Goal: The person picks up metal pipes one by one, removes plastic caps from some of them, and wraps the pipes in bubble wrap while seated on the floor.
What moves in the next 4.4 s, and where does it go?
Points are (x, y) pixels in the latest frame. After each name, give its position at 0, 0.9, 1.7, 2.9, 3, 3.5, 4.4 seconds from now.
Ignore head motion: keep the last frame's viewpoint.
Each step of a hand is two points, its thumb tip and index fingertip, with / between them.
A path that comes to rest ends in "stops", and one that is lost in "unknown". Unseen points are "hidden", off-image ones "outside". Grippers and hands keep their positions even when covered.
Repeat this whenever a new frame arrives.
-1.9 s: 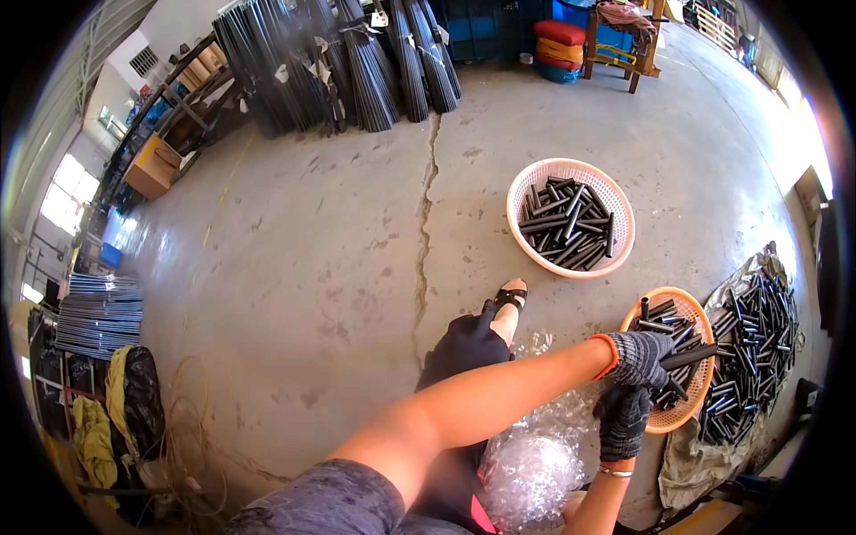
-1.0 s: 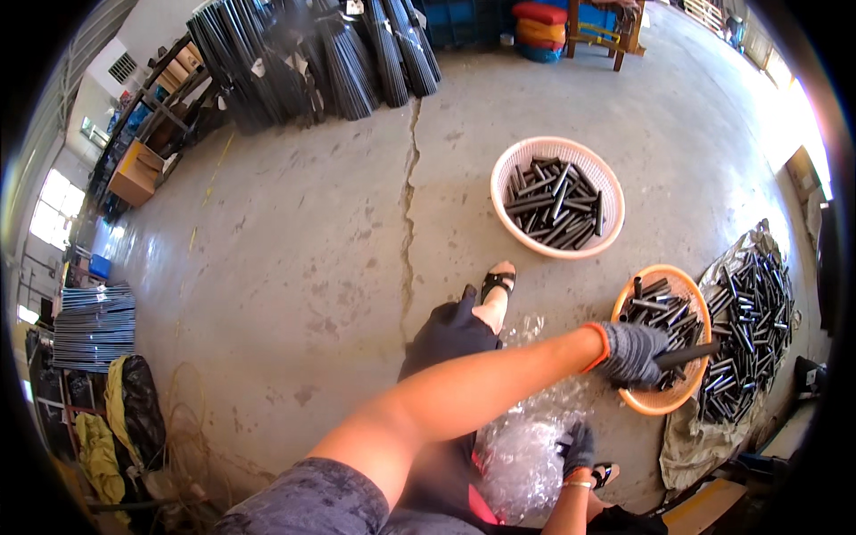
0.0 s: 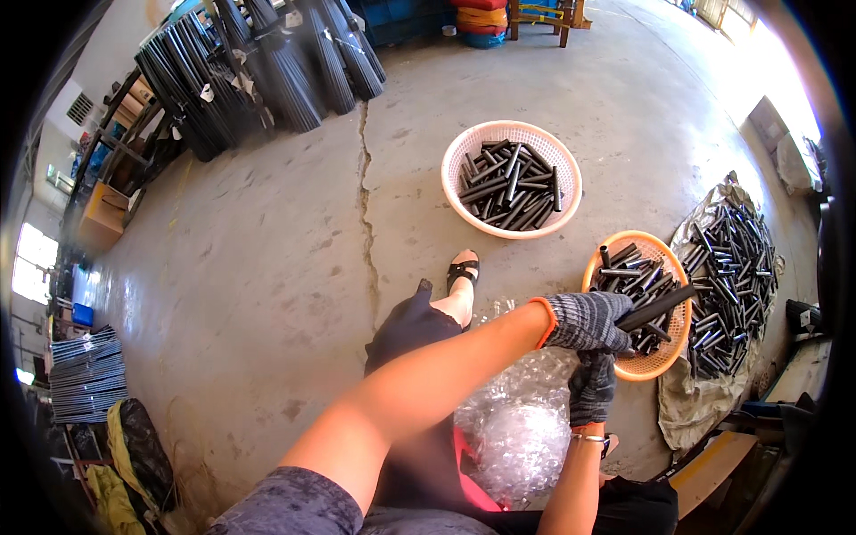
black metal pipe: (642, 316) (610, 240) (623, 242) (567, 358) (549, 362) (545, 258) hidden
left hand: (627, 346)/(622, 330) (624, 288)/(624, 282) (624, 285)/(621, 277) (558, 349)/(559, 332) (565, 343)/(568, 324) (581, 327)/(583, 312) (585, 355)/(586, 336)
right hand: (604, 354)/(591, 359) (583, 353)/(574, 362) (525, 395)/(529, 391) (586, 365)/(585, 353) (547, 380)/(537, 380) (544, 305)/(541, 310) (636, 314)/(643, 313)

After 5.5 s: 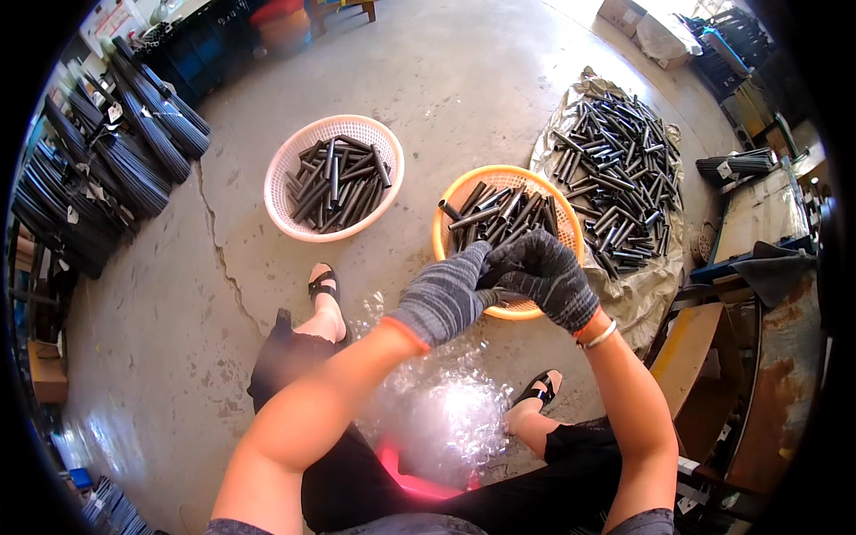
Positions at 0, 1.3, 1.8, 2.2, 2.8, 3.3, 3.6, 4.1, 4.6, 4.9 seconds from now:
black metal pipe: (492, 274) (425, 376) (407, 384) (346, 356) (456, 410) (399, 462) (414, 459) (386, 465) (392, 452) (376, 466)
left hand: (492, 293)/(489, 263) (437, 390)/(450, 371) (430, 408)/(445, 374) (378, 361)/(386, 335) (486, 408)/(484, 362) (404, 442)/(416, 413) (425, 434)/(441, 410) (394, 431)/(406, 417) (402, 446)/(416, 428) (392, 449)/(402, 428)
right hand: (509, 280)/(511, 256) (490, 329)/(490, 326) (509, 313)/(509, 311) (573, 304)/(572, 292) (486, 381)/(475, 354) (505, 367)/(498, 345) (431, 431)/(402, 399) (421, 419)/(408, 375) (422, 415)/(410, 397) (437, 406)/(435, 385)

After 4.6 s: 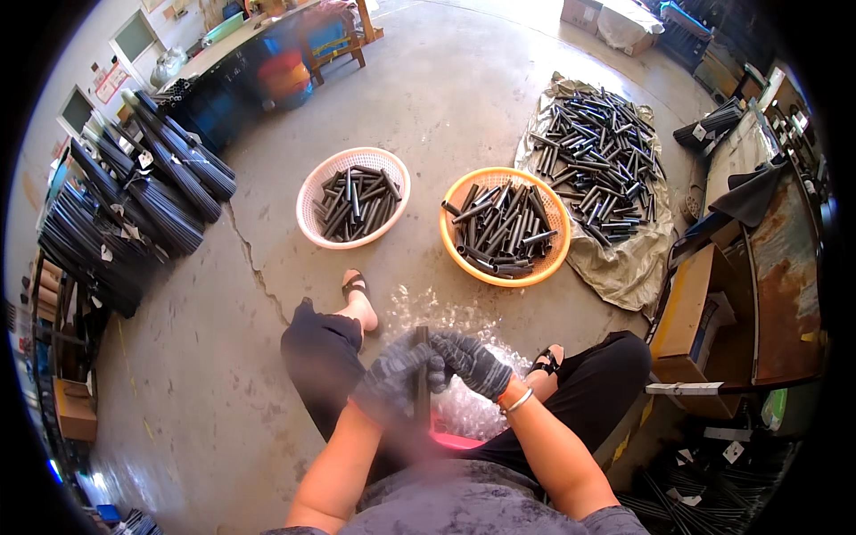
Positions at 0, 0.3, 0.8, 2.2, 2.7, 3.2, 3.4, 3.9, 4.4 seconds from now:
black metal pipe: (421, 374) (407, 372) (418, 370) (393, 356) (394, 362) (396, 361) (406, 357) (380, 348) (391, 354)
left hand: (425, 346)/(436, 339) (418, 348)/(425, 339) (429, 349)/(436, 336) (400, 348)/(407, 332) (399, 352)/(410, 338) (401, 356)/(410, 338) (407, 357)/(414, 339) (391, 347)/(401, 330) (402, 357)/(408, 342)
right hand: (444, 346)/(433, 338) (456, 343)/(453, 331) (441, 341)/(433, 328) (469, 335)/(470, 330) (463, 342)/(461, 334) (456, 332)/(454, 322) (455, 339)/(448, 331) (481, 329)/(481, 325) (463, 333)/(467, 322)

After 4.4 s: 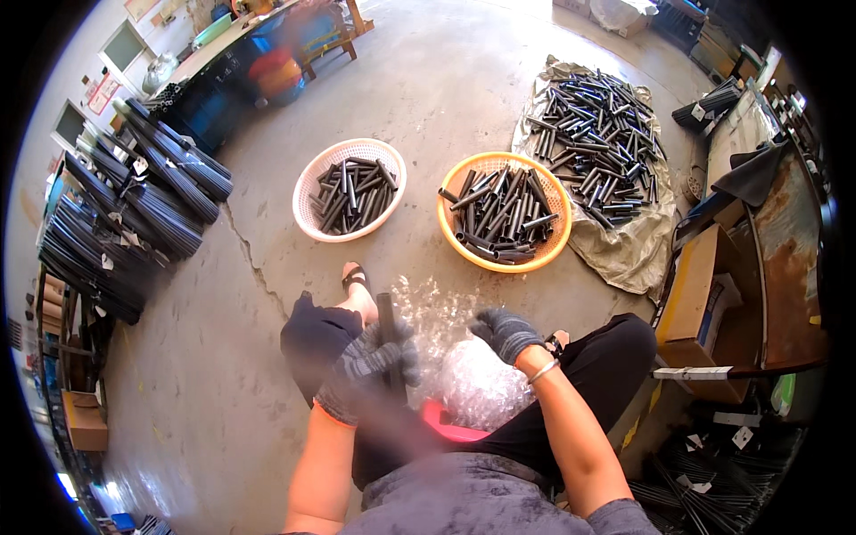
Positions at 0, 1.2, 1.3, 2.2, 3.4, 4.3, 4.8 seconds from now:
black metal pipe: (391, 346) (413, 345) (414, 347) (415, 343) (400, 350) (402, 355) (403, 356)
left hand: (402, 349)/(409, 334) (413, 355)/(419, 344) (410, 359)/(417, 348) (437, 354)/(433, 329) (409, 349)/(409, 325) (410, 353)/(414, 334) (411, 354)/(416, 334)
right hand: (467, 323)/(471, 311) (428, 337)/(423, 327) (448, 332)/(447, 327) (418, 348)/(419, 325) (436, 340)/(426, 317) (426, 345)/(426, 354) (426, 348)/(427, 356)

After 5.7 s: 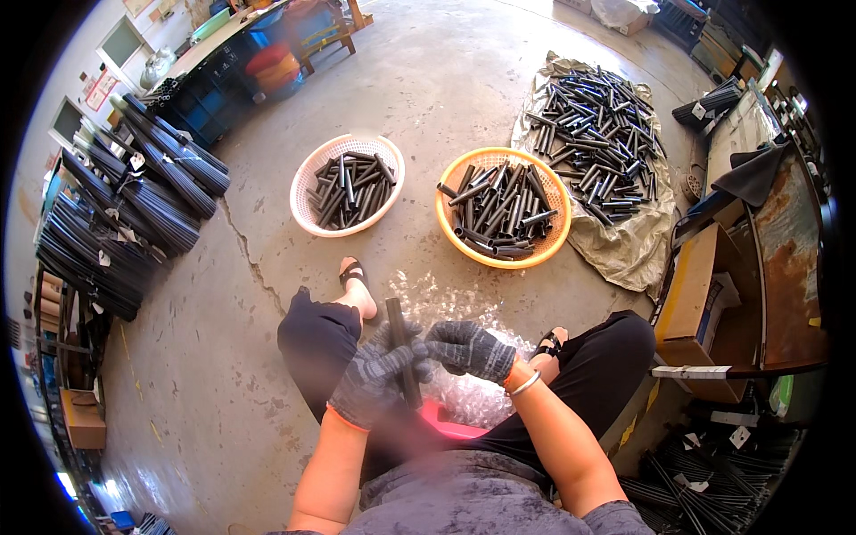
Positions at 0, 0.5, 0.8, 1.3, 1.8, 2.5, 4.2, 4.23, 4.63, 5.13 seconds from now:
black metal pipe: (403, 352) (402, 351) (398, 349) (386, 349) (385, 345) (398, 341) (368, 332) (365, 332) stops
left hand: (412, 350)/(416, 332) (412, 349)/(415, 331) (407, 348)/(411, 329) (401, 352)/(404, 332) (396, 350)/(401, 331) (405, 352)/(410, 333) (386, 351)/(394, 333) (382, 350)/(391, 332) (378, 353)/(385, 333) (377, 356)/(384, 339)
right hand: (425, 350)/(424, 355) (430, 345)/(431, 349) (466, 320)/(474, 311) (475, 314)/(481, 307) (464, 325)/(462, 308) (472, 324)/(471, 318) (476, 310)/(476, 304) (477, 308)/(480, 298) (472, 331)/(467, 314) (471, 316)/(477, 297)

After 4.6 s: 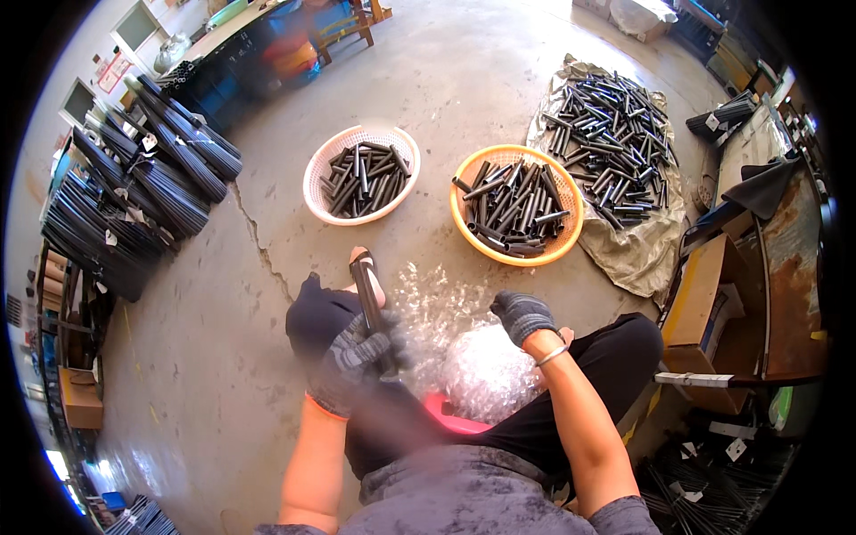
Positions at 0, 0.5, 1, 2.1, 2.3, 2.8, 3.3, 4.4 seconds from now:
black metal pipe: (373, 318) (372, 322) (377, 312) (378, 305) (364, 309) (375, 307) (341, 316) (303, 262)
left hand: (390, 340)/(399, 321) (389, 343)/(397, 327) (394, 342)/(400, 325) (395, 340)/(404, 321) (383, 342)/(392, 324) (393, 342)/(399, 322) (373, 317)/(376, 304) (348, 266)/(356, 256)
right hand: (482, 325)/(478, 308) (482, 310)/(489, 291) (490, 309)/(491, 290) (466, 335)/(454, 307) (480, 313)/(485, 280) (459, 335)/(453, 288) (505, 303)/(509, 300) (475, 337)/(481, 315)

